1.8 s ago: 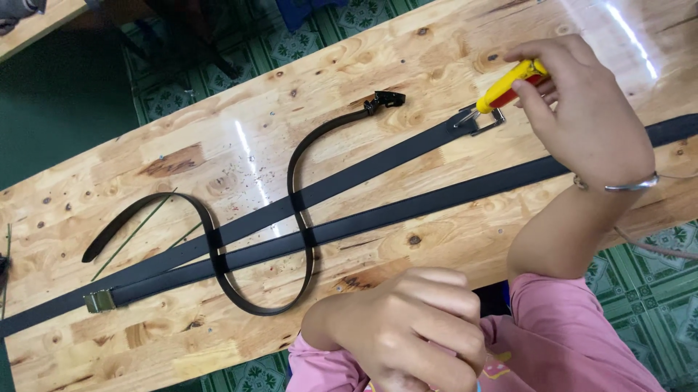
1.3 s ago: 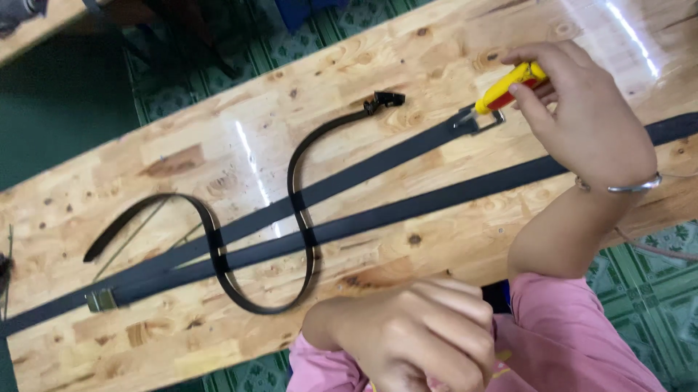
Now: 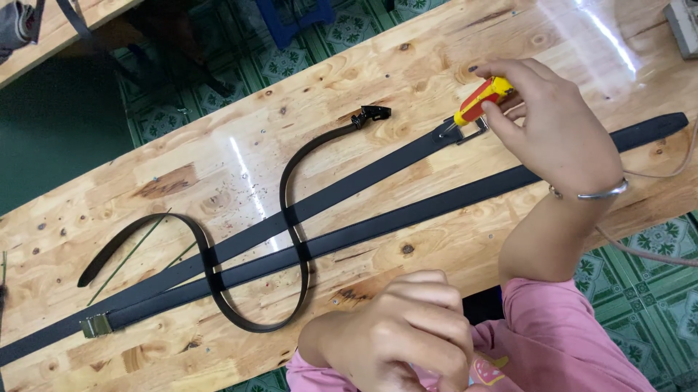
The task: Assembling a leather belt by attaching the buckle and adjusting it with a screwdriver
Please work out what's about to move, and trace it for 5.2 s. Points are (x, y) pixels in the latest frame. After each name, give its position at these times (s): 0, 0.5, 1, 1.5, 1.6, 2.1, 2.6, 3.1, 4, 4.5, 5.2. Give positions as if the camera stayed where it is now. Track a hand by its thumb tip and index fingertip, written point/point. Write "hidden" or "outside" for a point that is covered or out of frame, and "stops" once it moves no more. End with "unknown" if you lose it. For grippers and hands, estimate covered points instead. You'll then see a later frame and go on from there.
left hand: outside/(444, 389) outside/(446, 388) (423, 388)/(439, 383) outside/(435, 390) (418, 388)/(429, 391) outside/(414, 385) (411, 391)/(414, 385) outside/(437, 388) (442, 391)/(427, 389) outside/(412, 380) (408, 132)/(404, 152)

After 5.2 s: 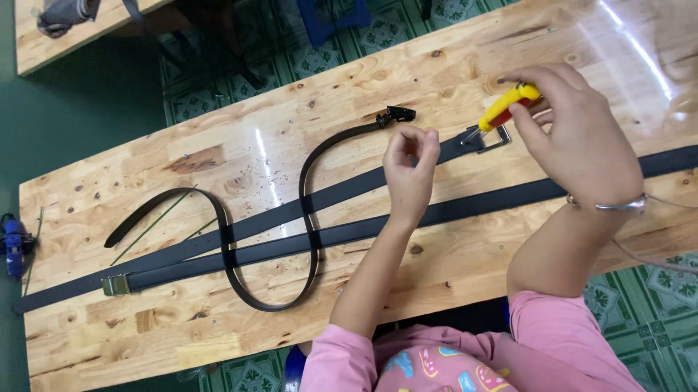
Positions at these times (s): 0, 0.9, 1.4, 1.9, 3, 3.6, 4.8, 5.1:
left hand: (433, 132)/(426, 150) (429, 144)/(431, 134) stops
right hand: (520, 108)/(508, 79) (516, 106)/(508, 71) (499, 105)/(495, 74) (497, 119)/(489, 76) (502, 114)/(494, 71) (499, 115)/(495, 81) (491, 121)/(488, 83) (509, 90)/(499, 59)

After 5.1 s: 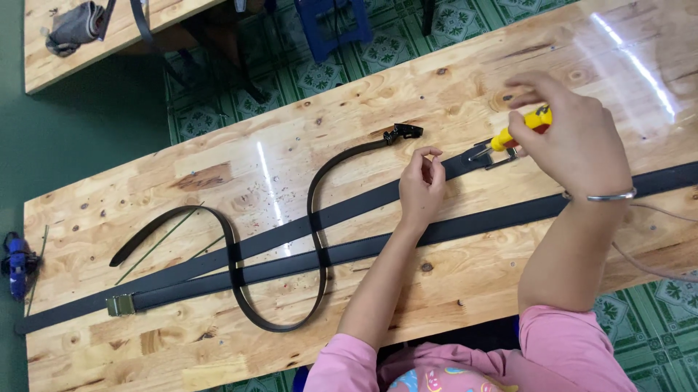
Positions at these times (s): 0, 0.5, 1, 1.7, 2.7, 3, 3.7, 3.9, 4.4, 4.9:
yellow and red screwdriver: (515, 132) (510, 120) (522, 122) (514, 119) (511, 110) (511, 129) (485, 142) stops
left hand: (435, 160)/(439, 156) (436, 161)/(442, 157) (435, 162)/(439, 157) (433, 163)/(437, 158) (391, 155)/(390, 143) (397, 163)/(398, 158) (401, 160)/(394, 140) (404, 164)/(400, 143) (407, 164)/(402, 144) (408, 164)/(404, 147)
right hand: (521, 116)/(510, 86) (496, 133)/(516, 104) (516, 103)/(549, 100) (514, 86)/(555, 94) (537, 112)/(543, 110) (560, 118)/(548, 118) (518, 127)/(507, 133) (514, 130)/(503, 135) (511, 129)/(503, 135) (489, 128)/(482, 136)

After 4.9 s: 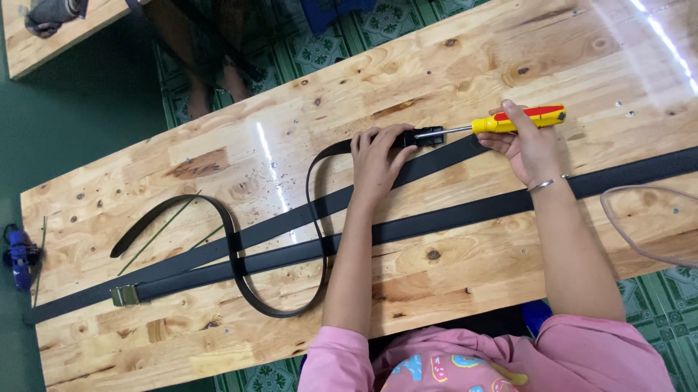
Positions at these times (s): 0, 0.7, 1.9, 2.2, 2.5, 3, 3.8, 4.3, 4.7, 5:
yellow and red screwdriver: (497, 123) (499, 127) (534, 108) (522, 111) (538, 104) (509, 121) (478, 160) (481, 173) (516, 107) (538, 92)
right hand: (505, 103)/(497, 113) (507, 110)/(493, 118) (553, 92)/(542, 98) (542, 94)/(526, 101) (561, 88)/(542, 96) (524, 100)/(511, 108) (468, 151)/(468, 149) (465, 163)/(478, 151) (501, 113)/(519, 96) (536, 98)/(555, 82)

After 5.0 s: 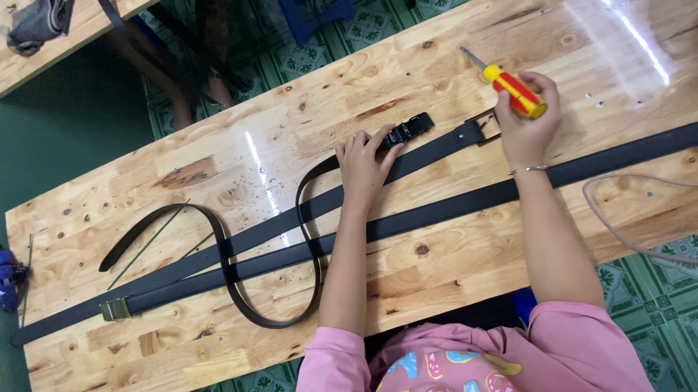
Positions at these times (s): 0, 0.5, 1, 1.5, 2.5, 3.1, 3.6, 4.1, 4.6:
yellow and red screwdriver: (507, 86) (517, 76) (509, 80) stops
left hand: (399, 146)/(391, 126) (398, 146)/(391, 127) (399, 147)/(392, 127) (404, 151)/(396, 128) (401, 161)/(399, 152) (410, 150)/(405, 137) (410, 146)/(411, 132) stops
right hand: (506, 92)/(523, 76) (519, 84)/(536, 73) (510, 99)/(528, 81) (451, 132)/(445, 103) (428, 140)/(409, 129) (432, 143)/(415, 126) (432, 145)/(422, 127) (430, 150)/(424, 123) (429, 153)/(424, 126)

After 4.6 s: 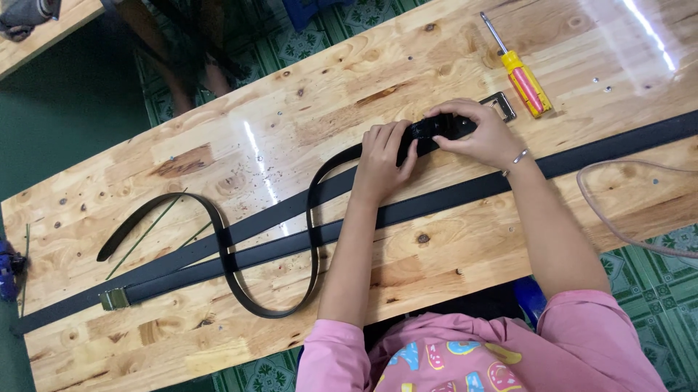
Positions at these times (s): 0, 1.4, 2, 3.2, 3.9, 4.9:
yellow and red screwdriver: (516, 70) (516, 70) (516, 70) (516, 70) (516, 62) (483, 62)
right hand: (432, 143)/(428, 115) (425, 141)/(424, 116) (418, 145)/(437, 102) (428, 142)/(430, 101) (494, 86)/(503, 67) (482, 87)/(494, 75)

